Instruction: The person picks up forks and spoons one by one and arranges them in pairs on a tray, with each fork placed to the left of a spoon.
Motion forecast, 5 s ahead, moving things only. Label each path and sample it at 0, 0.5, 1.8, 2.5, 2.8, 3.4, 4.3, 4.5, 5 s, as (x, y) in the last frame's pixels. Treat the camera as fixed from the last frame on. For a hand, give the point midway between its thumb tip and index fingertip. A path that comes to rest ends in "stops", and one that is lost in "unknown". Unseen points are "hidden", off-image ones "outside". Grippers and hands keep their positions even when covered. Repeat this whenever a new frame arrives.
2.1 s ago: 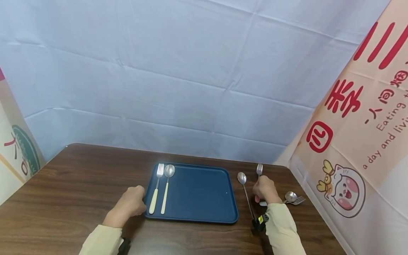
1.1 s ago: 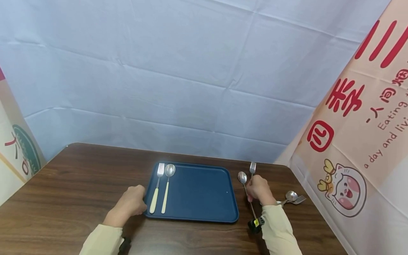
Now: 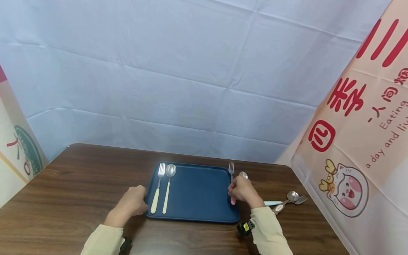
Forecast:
pink-handled fork: (232, 183) (225, 185) (201, 186) (193, 187) (190, 189) stops
right hand: (234, 192) (227, 194) (203, 196) (195, 197) (191, 199) (190, 201) (189, 199) (188, 199) (192, 201)

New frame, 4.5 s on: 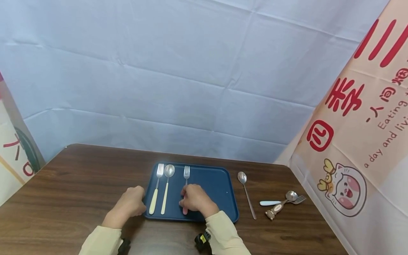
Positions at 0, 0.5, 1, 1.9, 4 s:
right hand: (186, 199) (190, 201) (192, 202) (212, 198) (247, 201)

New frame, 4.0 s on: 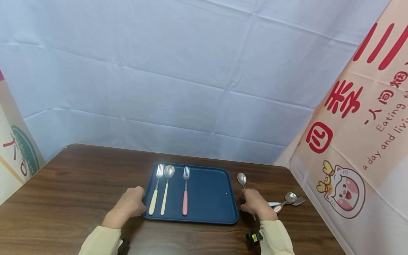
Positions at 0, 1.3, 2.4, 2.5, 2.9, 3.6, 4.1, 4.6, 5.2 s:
right hand: (246, 202) (256, 201) (255, 206) unknown

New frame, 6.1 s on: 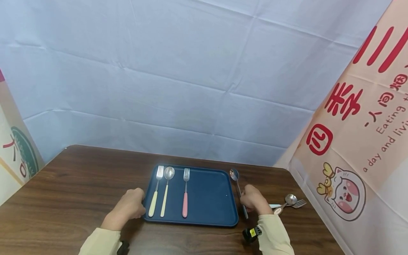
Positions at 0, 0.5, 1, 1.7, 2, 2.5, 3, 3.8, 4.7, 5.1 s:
long all-steel spoon: (240, 193) (231, 192) (222, 190) (208, 192) (203, 193) (199, 193) stops
right hand: (250, 198) (240, 198) (231, 196) (217, 200) (211, 201) (207, 201) (205, 200) (203, 201) (202, 200) (198, 200)

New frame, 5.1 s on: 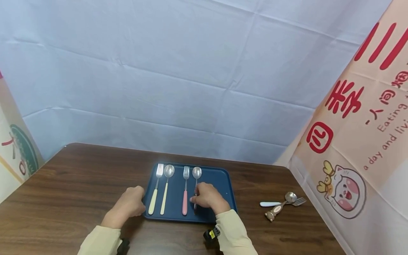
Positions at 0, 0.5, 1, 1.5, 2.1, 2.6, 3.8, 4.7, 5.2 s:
right hand: (198, 198) (199, 196) (199, 196) (209, 194) (224, 193) (236, 194) (261, 198) (268, 202) (266, 204)

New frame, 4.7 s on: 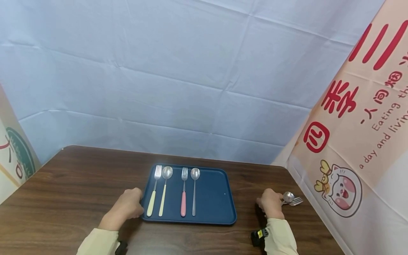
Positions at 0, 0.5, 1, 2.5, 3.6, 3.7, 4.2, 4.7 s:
fork with pale blue handle: (280, 203) (277, 202) (273, 200) (255, 189) (237, 189) (236, 189) (230, 188) (224, 189)
right hand: (266, 202) (264, 204) (266, 202) (253, 195) (237, 198) (235, 198) (231, 199) (224, 201)

